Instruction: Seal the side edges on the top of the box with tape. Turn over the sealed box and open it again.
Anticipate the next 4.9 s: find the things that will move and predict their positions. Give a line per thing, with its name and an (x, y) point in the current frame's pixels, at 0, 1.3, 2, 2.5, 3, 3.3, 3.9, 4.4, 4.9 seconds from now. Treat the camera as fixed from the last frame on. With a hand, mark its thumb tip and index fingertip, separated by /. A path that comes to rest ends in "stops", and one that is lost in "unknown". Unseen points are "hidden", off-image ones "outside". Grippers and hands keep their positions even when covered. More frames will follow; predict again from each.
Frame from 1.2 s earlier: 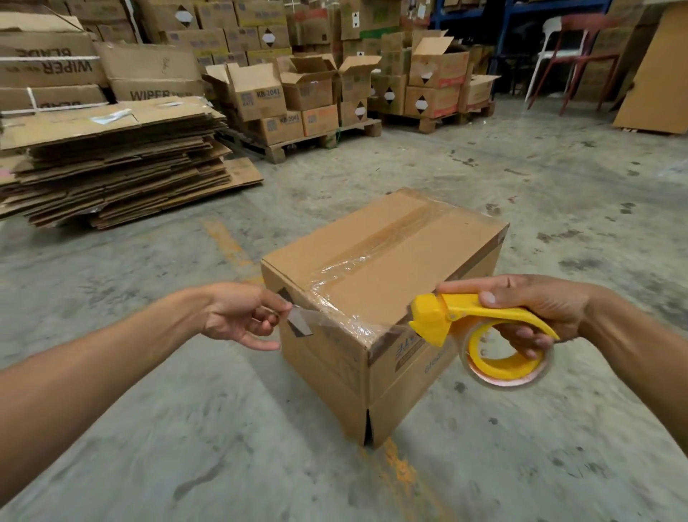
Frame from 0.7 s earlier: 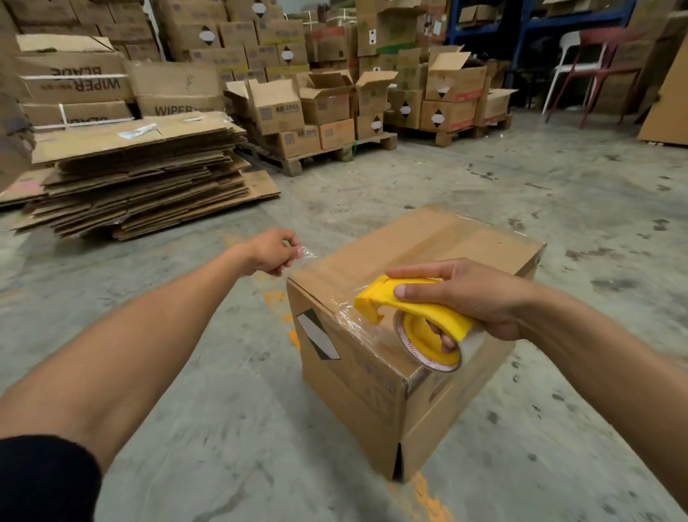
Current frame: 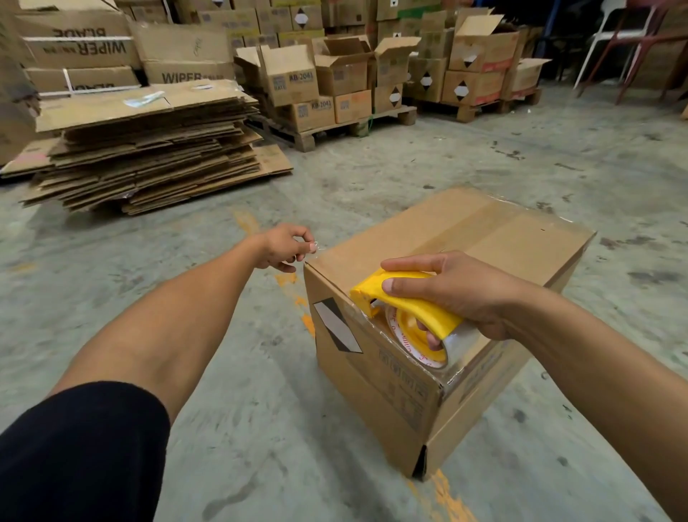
brown cardboard box printed 99.99% RATE: (435, 323) (472, 341) (450, 322) (463, 326) (474, 331) (479, 331) (462, 335) (430, 325) (413, 323)
yellow tape dispenser with clear tape roll: (414, 316) (472, 362) (555, 419) (573, 443) (580, 491) outside (489, 517) outside (462, 521)
left hand: (316, 248)/(313, 253) (362, 279)/(380, 265) (380, 283)/(401, 270) (445, 333)/(462, 305) (454, 338)/(472, 308) (487, 366)/(489, 321) (393, 385)/(412, 344) (306, 345)/(318, 308) (311, 278)/(285, 253)
right hand: (381, 285)/(375, 264) (441, 323)/(427, 293) (500, 357)/(472, 331) (515, 385)/(485, 349) (537, 436)/(534, 458) outside outside/(436, 492) outside (437, 230)/(429, 223)

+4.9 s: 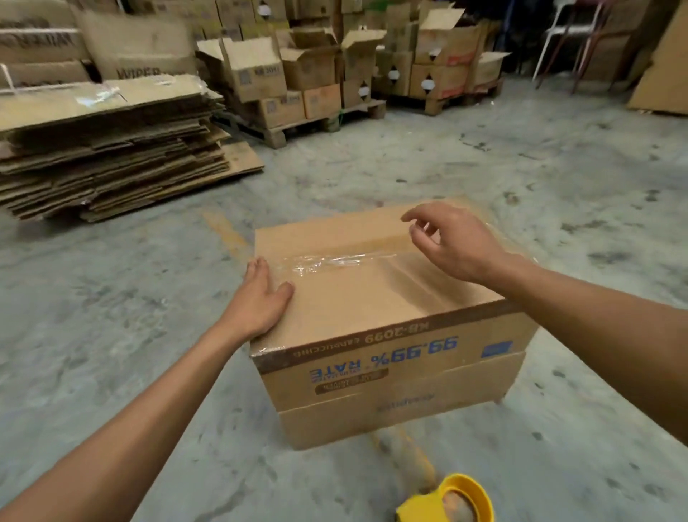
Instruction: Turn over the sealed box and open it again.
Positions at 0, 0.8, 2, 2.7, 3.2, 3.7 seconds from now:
brown cardboard box printed 99.99% RATE: (392, 317) (391, 308) (270, 330) (271, 327) (248, 311) (238, 329)
left hand: (289, 280)/(260, 256) (286, 251)/(257, 239) (103, 363)/(75, 369) (139, 363)/(91, 355) (148, 425)/(37, 420) (151, 446)/(124, 438)
right hand: (411, 226)/(402, 219) (455, 213)/(468, 206) (362, 240)/(361, 260) (343, 260)/(348, 237) (349, 312)/(361, 255) (344, 309)/(350, 312)

